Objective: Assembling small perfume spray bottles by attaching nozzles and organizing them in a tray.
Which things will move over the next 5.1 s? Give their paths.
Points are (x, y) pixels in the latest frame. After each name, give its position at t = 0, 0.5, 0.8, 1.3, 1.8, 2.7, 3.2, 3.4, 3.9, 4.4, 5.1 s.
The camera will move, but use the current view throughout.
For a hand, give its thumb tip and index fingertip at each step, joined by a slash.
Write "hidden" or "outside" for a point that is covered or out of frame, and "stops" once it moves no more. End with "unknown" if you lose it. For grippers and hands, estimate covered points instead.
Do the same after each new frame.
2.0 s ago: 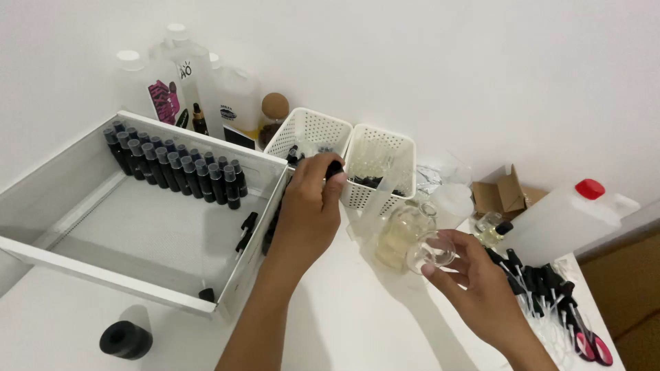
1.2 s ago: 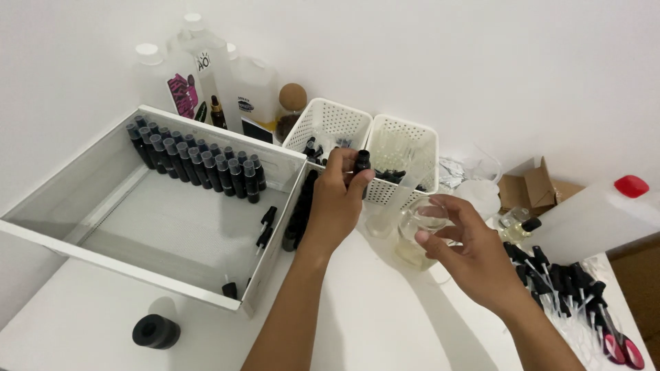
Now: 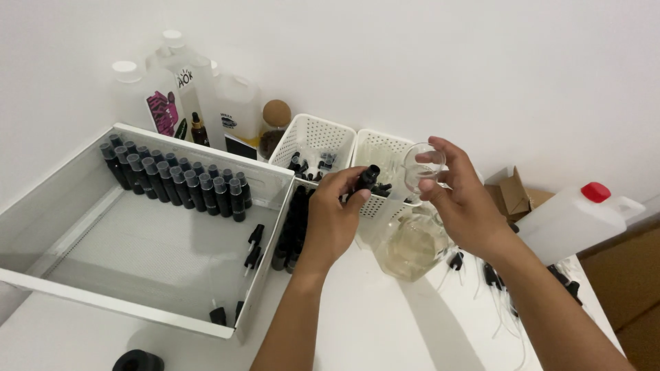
small clear glass beaker: (424, 168) (408, 165) (406, 163) (398, 162) (392, 160) (387, 160) stops
right hand: (425, 182)/(434, 143) (412, 177)/(411, 140) (405, 177)/(402, 139) (401, 174)/(394, 138) (398, 172)/(388, 135) (394, 170)/(384, 136) (395, 171)/(383, 137) stops

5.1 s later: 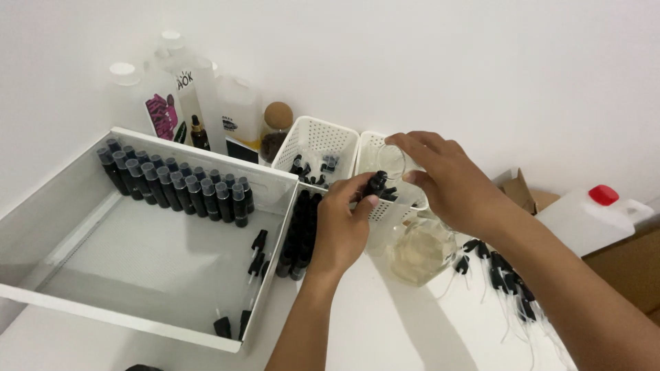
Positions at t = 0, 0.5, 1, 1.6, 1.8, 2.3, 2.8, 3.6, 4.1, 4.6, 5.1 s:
small black spray bottle: (371, 189) (373, 189) (372, 189) (371, 188) (372, 188) (370, 188) (370, 188) (371, 188) (361, 181) (353, 179) (354, 180)
small clear glass beaker: (393, 162) (393, 163) (392, 163) (390, 162) (389, 161) (386, 161) (384, 161) (403, 161) (525, 277) (462, 345) (476, 331)
left hand: (374, 195)/(373, 174) (374, 197)/(373, 175) (375, 197)/(374, 174) (373, 197)/(372, 175) (373, 197)/(372, 174) (371, 196)/(370, 174) (370, 196)/(369, 175) (373, 198)/(377, 173) (366, 188)/(359, 162) (357, 186)/(346, 164) (357, 190)/(346, 167)
right hand: (409, 173)/(390, 139) (410, 174)/(389, 140) (411, 173)/(389, 142) (410, 173)/(388, 142) (409, 173)/(385, 142) (407, 173)/(384, 143) (407, 174)/(380, 146) (452, 179)/(381, 154) (494, 288)/(526, 257) (445, 358)/(465, 327) (464, 348)/(492, 323)

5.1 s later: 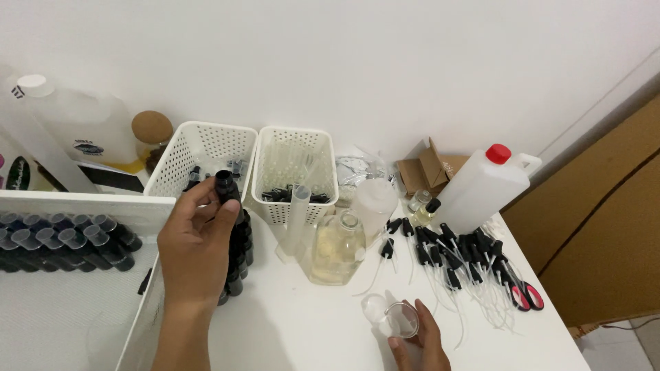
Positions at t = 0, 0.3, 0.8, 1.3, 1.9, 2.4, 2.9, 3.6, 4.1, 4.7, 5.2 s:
small black spray bottle: (228, 195) (221, 193) (218, 192) (214, 193) (223, 193) (237, 198) (242, 201) (212, 210) (202, 214) (193, 208) (201, 198)
black spray nozzle with dip tube: hidden hidden hidden (403, 215) (438, 175) (383, 178) (316, 185) (257, 171) (224, 183) (213, 173) (205, 169)
left hand: (232, 205)/(216, 181) (226, 202)/(208, 179) (225, 202)/(211, 179) (221, 201)/(203, 179) (226, 205)/(220, 176) (239, 209)/(240, 180) (245, 212)/(247, 182) (208, 214)/(233, 183) (213, 213)/(208, 174) (192, 195)/(210, 180) (183, 195)/(217, 194)
right hand: (392, 339)/(418, 303) (426, 338)/(450, 307) (429, 292)/(430, 275) (395, 215)/(392, 212) (432, 181)/(445, 172) (376, 188)/(384, 165) (319, 195)/(312, 172) (258, 185)/(253, 169) (207, 173)/(261, 193) (218, 183)/(212, 169) (202, 177)/(199, 170)

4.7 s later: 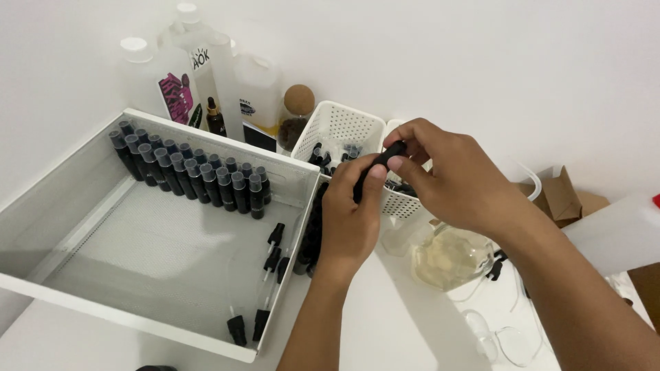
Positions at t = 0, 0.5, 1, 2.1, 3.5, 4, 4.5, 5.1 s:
small black spray bottle: (368, 180) (380, 173) (385, 198) (411, 189) (520, 194) (507, 190) (511, 193) (464, 212)
black spray nozzle with dip tube: (392, 153) (392, 148) (394, 153) (426, 155) (527, 138) (511, 135) (516, 137) (457, 160)
left hand: (378, 168)/(384, 158) (373, 166)/(389, 172) (374, 165)/(394, 183) (421, 186)/(414, 155) (339, 150)/(347, 142) (315, 148)/(315, 141) (342, 129)/(353, 118) (465, 140)/(464, 130)
right hand: (397, 163)/(389, 149) (392, 154)/(383, 148) (393, 162)/(376, 162) (414, 170)/(396, 166) (546, 213)/(519, 183) (532, 208)/(505, 182) (536, 211)/(511, 184) (487, 230)/(464, 193)

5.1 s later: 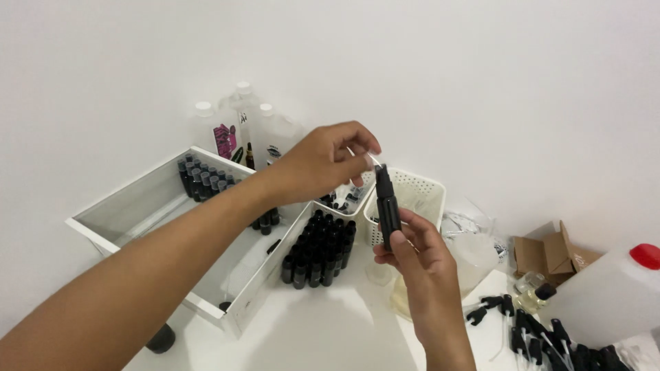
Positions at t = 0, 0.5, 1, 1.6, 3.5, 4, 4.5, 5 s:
small black spray bottle: (389, 223) (393, 212) (386, 211) (269, 198) (188, 186) (187, 189) stops
black spray nozzle with dip tube: (383, 181) (390, 181) (386, 188) (265, 171) hidden hidden (180, 176) (180, 176)
small clear plastic cap: (373, 161) (390, 175) (386, 184) (265, 167) hidden hidden (180, 175) (180, 175)
left hand: (371, 162)/(376, 157) (395, 144)/(416, 181) (388, 164)/(402, 189) (264, 152)/(276, 173) (175, 182)/(170, 166) (210, 188)/(197, 181) (369, 310)/(363, 296) (384, 282)/(381, 267)
right hand: (398, 234)/(396, 210) (402, 235)/(426, 243) (437, 245)/(435, 245) (534, 264)/(525, 253) unknown

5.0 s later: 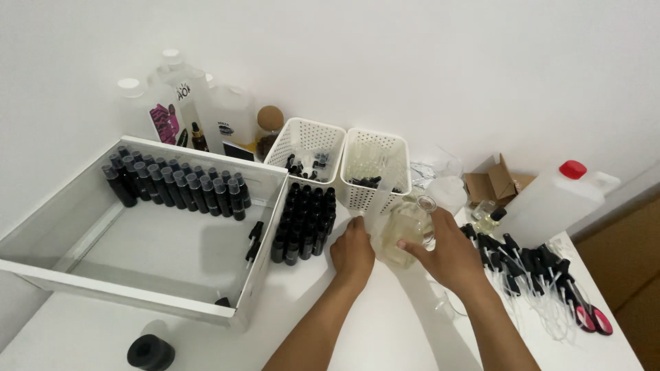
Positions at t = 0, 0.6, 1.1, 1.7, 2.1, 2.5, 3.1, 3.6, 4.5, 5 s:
glass bottle of pale yellow liquid: (407, 233) (420, 242) (461, 223) (456, 230) (448, 230) (457, 228) (461, 227) stops
left hand: (364, 237)/(358, 224) (376, 255)/(364, 244) (372, 251)/(365, 242) (373, 253)/(365, 243) stops
right hand: (401, 245)/(426, 207) (399, 256)/(441, 221) (448, 227)/(507, 196) (440, 242)/(450, 191) (431, 238)/(427, 190) (437, 239)/(425, 191) stops

